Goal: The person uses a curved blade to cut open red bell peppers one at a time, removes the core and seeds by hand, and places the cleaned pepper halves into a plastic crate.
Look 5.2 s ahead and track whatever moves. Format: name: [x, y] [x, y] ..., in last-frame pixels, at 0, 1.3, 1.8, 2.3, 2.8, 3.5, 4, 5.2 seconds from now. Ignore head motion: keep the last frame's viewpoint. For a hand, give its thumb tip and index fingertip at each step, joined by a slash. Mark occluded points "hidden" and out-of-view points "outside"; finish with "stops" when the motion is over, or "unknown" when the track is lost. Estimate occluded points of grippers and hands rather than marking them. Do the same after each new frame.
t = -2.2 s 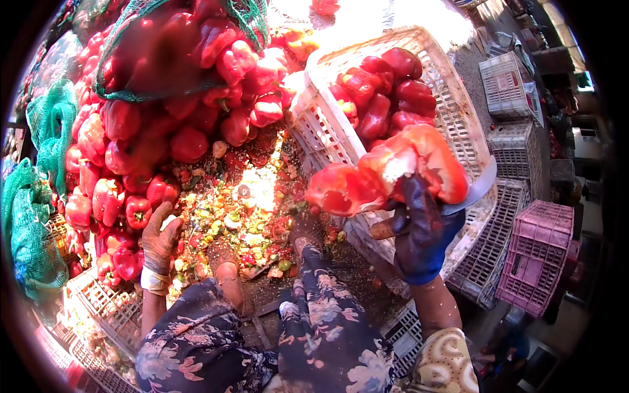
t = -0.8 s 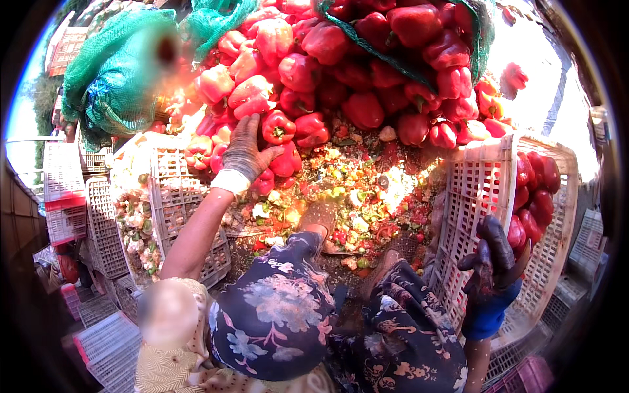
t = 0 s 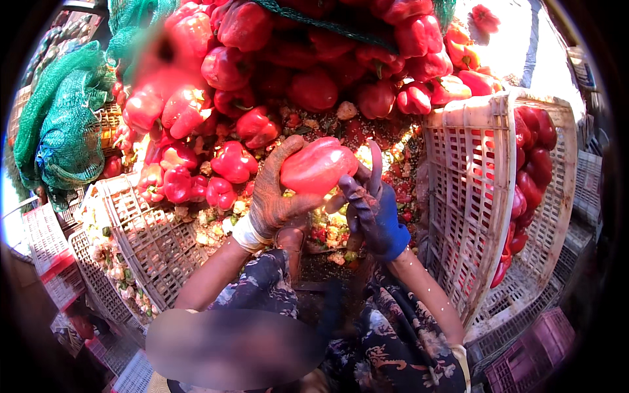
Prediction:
curved knife: [374, 169] [336, 207] [359, 182] [378, 182] [389, 179] [376, 187] [416, 194] [557, 248]
red bell pepper: [317, 167] [289, 145] [329, 179] [334, 199] [332, 177] [321, 177] [353, 179] hidden
left hand: [319, 205]/[299, 142] [293, 158]/[281, 126] [336, 193]/[336, 163] [335, 193]/[336, 183] [285, 169]/[320, 166] [322, 185]/[334, 176] [300, 212]/[301, 193] [209, 200]/[198, 164]
right hand: [344, 184]/[362, 147] [327, 226]/[329, 188] [328, 208]/[345, 168] [348, 206]/[347, 213] [350, 202]/[347, 198] [336, 212]/[343, 178] [382, 221]/[390, 177] [531, 235]/[542, 205]

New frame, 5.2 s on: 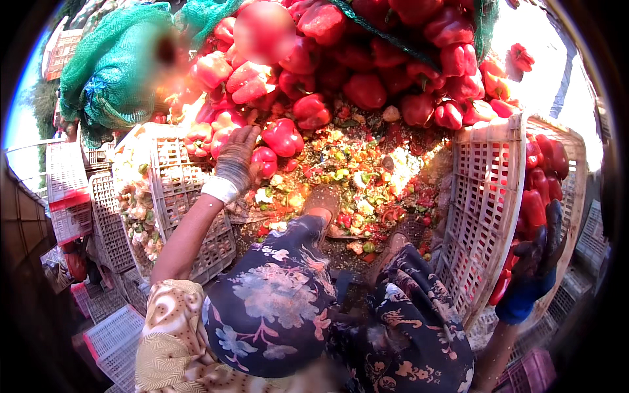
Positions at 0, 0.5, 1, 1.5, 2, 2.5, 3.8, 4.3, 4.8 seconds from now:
curved knife: [557, 250] [464, 202] [370, 171] [365, 173] [383, 154] [404, 165] [416, 171] [452, 198] hidden
red bell pepper: [282, 137] [290, 139] [340, 145] [355, 131] [363, 142] [373, 166] [374, 194] [409, 191] [533, 279]
left hand: [250, 166]/[249, 130] [279, 154]/[294, 127] [350, 172]/[331, 134] [369, 145]/[344, 120] [367, 139]/[363, 136] [367, 150]/[370, 154] [370, 200]/[371, 176] [332, 171]/[324, 143] [267, 162]/[262, 146]
right hand: [534, 236]/[545, 209] [437, 198]/[437, 170] [357, 181]/[351, 184] [353, 184]/[352, 177] [358, 172]/[384, 135] [379, 179]/[376, 177] [385, 192]/[388, 166] [416, 206]/[438, 177] [518, 298]/[546, 293]

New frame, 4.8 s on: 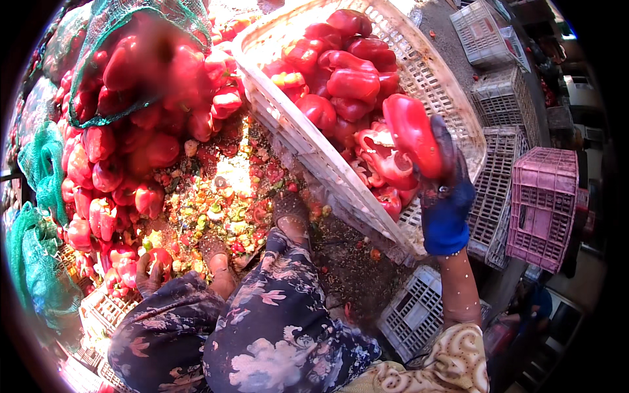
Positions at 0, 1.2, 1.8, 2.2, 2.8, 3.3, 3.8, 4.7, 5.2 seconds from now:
curved knife: hidden [463, 152] [220, 192] [206, 192] [208, 199] [214, 197] [207, 183] [224, 194] [234, 186]
red bell pepper: [158, 261] [158, 261] [159, 256] [183, 213] [180, 204] [156, 202] [187, 211] [209, 213] [219, 223]
left hand: [158, 262]/[148, 254] [134, 317]/[111, 307] [167, 256]/[149, 248] [188, 234]/[177, 200] [194, 212]/[172, 200] [153, 206]/[148, 199] [167, 210]/[179, 195] [218, 228]/[189, 191] [213, 234]/[191, 189]
right hand: [413, 168]/[438, 133] [423, 167]/[421, 118] [212, 212]/[208, 199] [194, 218]/[192, 192] [207, 217]/[203, 180] [200, 222]/[199, 195] [190, 215]/[196, 200] [213, 225]/[210, 208] [224, 222]/[226, 197]

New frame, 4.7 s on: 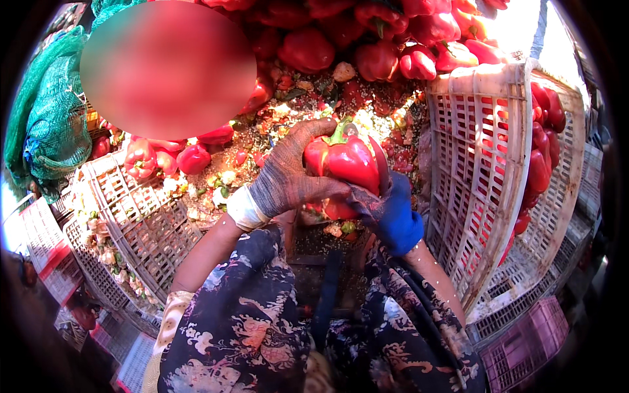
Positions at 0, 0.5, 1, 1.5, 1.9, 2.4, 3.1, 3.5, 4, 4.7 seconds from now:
curved knife: [380, 167] [390, 163] [380, 160] [425, 169] [538, 338] [473, 223] [560, 284] [492, 214] [366, 149] [320, 174]
red bell pepper: [343, 171] [346, 190] [341, 189] [371, 165] [553, 274] [493, 219] hidden hidden hidden hidden
red bell pepper: [216, 135] [216, 135] [216, 135] [216, 135] [216, 135] [216, 135] [216, 135] [214, 127] [243, 136] [281, 107]
left hand: [343, 196]/[329, 125] [331, 198]/[343, 129] [331, 188]/[338, 142] [277, 146]/[263, 112] [170, 161]/[156, 142] [163, 178]/[150, 162] [98, 217]/[83, 201] [216, 143]/[211, 108] [253, 140]/[230, 118] [284, 97]/[263, 84]
right hand: [343, 191]/[347, 166] [358, 197]/[363, 161] [350, 190]/[356, 160] [385, 184]/[388, 165] [520, 300]/[544, 294] [464, 235]/[478, 215] [537, 264]/[546, 234] [458, 220]/[447, 199] [344, 185]/[341, 178] [311, 192]/[310, 188]

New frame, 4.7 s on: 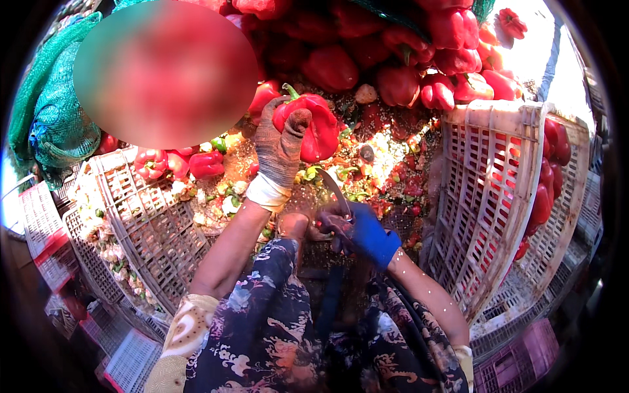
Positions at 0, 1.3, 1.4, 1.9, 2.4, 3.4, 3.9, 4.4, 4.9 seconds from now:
curved knife: [336, 194] [363, 172] [342, 166] [556, 304] [538, 264] [441, 159] [362, 147] [332, 161] [316, 191]
red bell pepper: [307, 127] [348, 169] [333, 168] [552, 257] hidden hidden hidden hidden hidden
red bell pepper: [150, 164] [150, 164] [150, 164] [150, 164] [150, 164] [141, 160] [309, 162] [303, 147] [263, 119]
left hand: [310, 116]/[288, 100] [322, 165]/[335, 146] [320, 157]/[322, 144] [165, 143]/[162, 134] [101, 225]/[92, 216] [161, 158]/[137, 142] [317, 209]/[289, 123] [329, 181]/[281, 119] [269, 122]/[254, 99]
right hand: [327, 211]/[325, 207] [353, 191]/[361, 158] [348, 188]/[357, 158] [537, 282]/[545, 272] [523, 260]/[530, 252] [394, 183]/[393, 154] [325, 185]/[334, 140] [333, 185]/[341, 142] [309, 206]/[326, 163]

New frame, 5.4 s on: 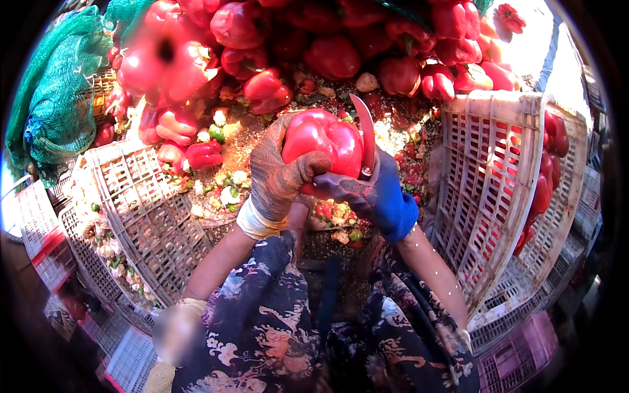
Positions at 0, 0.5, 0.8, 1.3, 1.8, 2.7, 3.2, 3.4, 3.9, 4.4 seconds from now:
curved knife: [366, 134] [405, 140] [363, 157] [348, 146] [392, 145] [524, 263] [528, 256] [535, 249] [555, 270] [407, 160]
red bell pepper: [322, 147] [335, 152] [322, 139] [322, 182] [334, 206] [517, 242] hidden hidden hidden hidden
small red bell pepper: [203, 155] [203, 155] [203, 155] [203, 155] [203, 155] [203, 155] [203, 155] [203, 155] [201, 160] [226, 151]
left hand: [330, 160]/[314, 117] [289, 125]/[322, 116] [302, 131]/[311, 125] [336, 172]/[318, 136] [320, 191]/[320, 155] [222, 168]/[218, 148] [266, 168]/[256, 140] [143, 187]/[123, 171] [202, 175]/[189, 143] [237, 158]/[217, 141]
right hand: [321, 180]/[330, 132] [361, 172]/[354, 170] [321, 191]/[350, 134] [331, 183]/[346, 122] [350, 200]/[350, 152] [509, 266]/[523, 256] [508, 252]/[515, 246] [517, 249]/[525, 239] [521, 252]/[543, 220] [376, 184]/[370, 167]

